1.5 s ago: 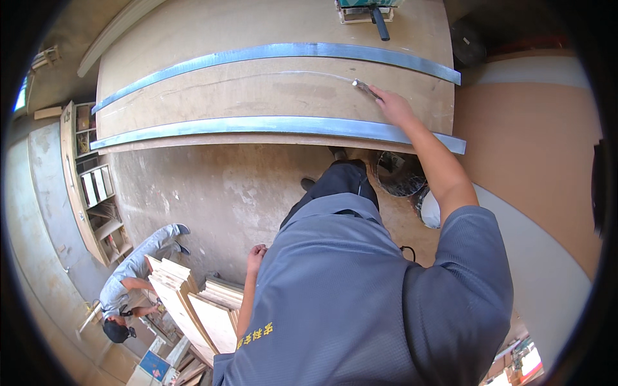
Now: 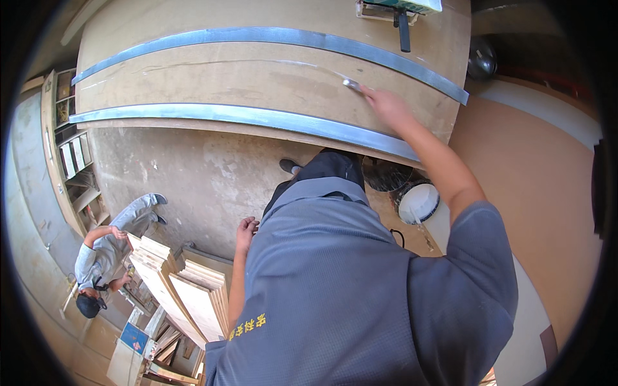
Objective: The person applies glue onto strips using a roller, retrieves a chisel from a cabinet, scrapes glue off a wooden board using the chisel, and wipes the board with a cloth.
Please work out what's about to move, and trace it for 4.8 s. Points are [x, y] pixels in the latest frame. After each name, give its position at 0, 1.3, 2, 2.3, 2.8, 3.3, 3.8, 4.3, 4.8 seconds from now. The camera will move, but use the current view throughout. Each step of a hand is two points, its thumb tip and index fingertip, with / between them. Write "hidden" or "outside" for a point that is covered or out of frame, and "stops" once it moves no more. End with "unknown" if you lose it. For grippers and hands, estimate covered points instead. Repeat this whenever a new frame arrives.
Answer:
chisel with black handle: [357, 88] [211, 77] [382, 100] [321, 72] [193, 68] [159, 64] [127, 70] [110, 77] [85, 90]
left hand: [254, 221]/[254, 217] [230, 230]/[232, 228] [211, 209]/[213, 206] [214, 216]/[216, 212] [221, 227]/[223, 226] [183, 219]/[186, 217] [142, 201]/[146, 199] [125, 196]/[128, 194] [105, 197]/[108, 196]
right hand: [370, 99]/[363, 87] [222, 84]/[224, 75] [390, 112]/[385, 99] [334, 81]/[326, 72] [200, 69]/[197, 65] [163, 65]/[163, 61] [129, 70]/[130, 67] [112, 78]/[113, 74] [86, 94]/[86, 91]

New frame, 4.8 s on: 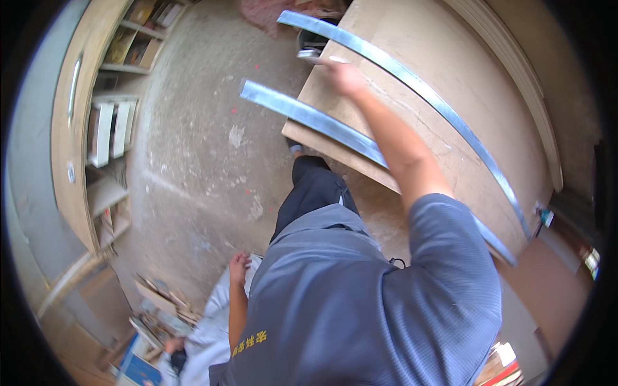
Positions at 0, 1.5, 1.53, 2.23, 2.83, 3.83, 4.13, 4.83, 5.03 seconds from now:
chisel with black handle: [318, 60] [154, 7] [162, 2] [271, 14] outside outside [278, 21] [266, 18] outside
crumpled white cloth: hidden [344, 58] [344, 58] [344, 58] [344, 58] [344, 58] [344, 58] [310, 3] outside
pink patterned plastic bag: [266, 12] [266, 12] [266, 12] [266, 12] outside stops
left hand: [245, 254]/[245, 251] [148, 165]/[151, 164] [147, 162]/[150, 161] [261, 4]/outside outside outside outside [313, 3]/[321, 8] outside
right hand: [325, 71]/[318, 63] [147, 19]/[151, 11] [154, 15]/[158, 7] [260, 10]/[263, 14] outside/[296, 0] outside [267, 20]/[273, 26] [254, 12]/[259, 17] outside

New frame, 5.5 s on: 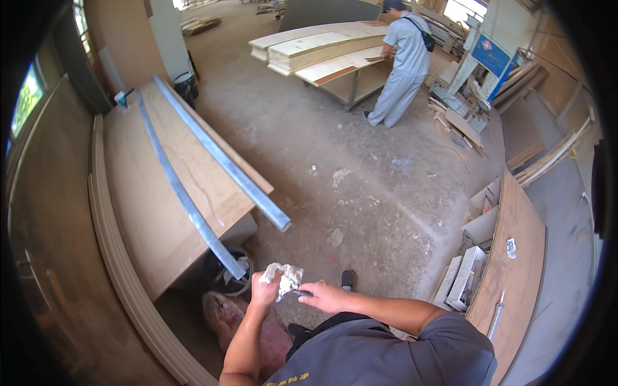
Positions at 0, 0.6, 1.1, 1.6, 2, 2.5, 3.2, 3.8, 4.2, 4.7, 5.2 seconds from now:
chisel with black handle: [299, 292] [407, 198] [377, 156] [300, 112] [252, 90] [230, 97] [225, 83] [220, 90] [216, 92] [224, 87] [212, 71]
crumpled white cloth: [283, 278] [221, 230] [216, 238] [218, 242] [212, 222] [231, 241] [176, 157] [184, 176] [242, 248] [204, 206] [165, 139]
left hand: [278, 270]/[280, 274] [225, 233]/[215, 228] [222, 240]/[212, 243] [218, 234]/[215, 239] [215, 219]/[215, 224] [231, 232]/[226, 243] [179, 154]/[178, 159] [186, 173]/[186, 176] [240, 244]/[243, 251] [203, 199]/[204, 207] [167, 136]/[167, 140]
right hand: [302, 298]/[300, 291] [409, 204]/[408, 205] [380, 157]/[380, 159] [345, 111]/[346, 112] [257, 88]/[257, 90] [233, 93]/[234, 95] [227, 81]/[228, 83] [222, 87]/[223, 89] [218, 90]/[219, 91] [226, 85]/[227, 85] [214, 70]/[215, 70]

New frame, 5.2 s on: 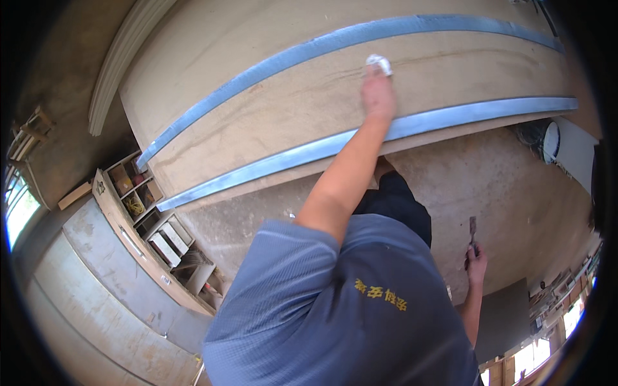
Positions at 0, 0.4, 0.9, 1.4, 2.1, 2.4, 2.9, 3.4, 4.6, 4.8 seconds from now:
chisel with black handle: [473, 238] [482, 238] [505, 228] [529, 227] [513, 235] [530, 212] [531, 218] [524, 220] [476, 42] outside
crumpled white cloth: [379, 65] [252, 126] [420, 48] [529, 60] [550, 76] [473, 45] [482, 50] [516, 54] [281, 94] [281, 94]
left hand: [376, 74]/[370, 70] [259, 121]/[261, 119] [427, 62]/[420, 50] [528, 71]/[528, 63] [546, 80]/[547, 76] [475, 55]/[476, 46] [480, 59]/[477, 54] [516, 63]/[511, 57] [304, 132]/[278, 132] [404, 198]/[394, 194]
right hand: [468, 245]/[467, 245] [479, 242]/[478, 244] [503, 233]/[501, 236] [527, 231]/[525, 232] [514, 238]/[511, 240] [529, 216]/[527, 218] [529, 222]/[527, 224] [525, 224]/[522, 226] [486, 50]/[475, 36] outside

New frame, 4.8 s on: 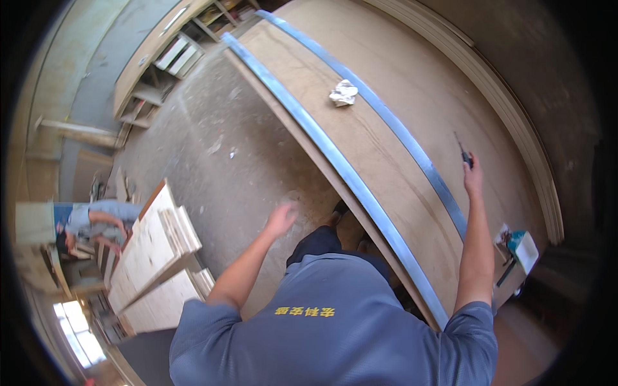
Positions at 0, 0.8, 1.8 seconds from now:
chisel with black handle: [464, 153] [455, 129] [455, 129]
left hand: [296, 215]/[295, 207] [283, 275]/[281, 272] [281, 214]/[283, 206]
right hand: [464, 165]/[471, 154] [376, 211]/[374, 188] [444, 225]/[461, 199]

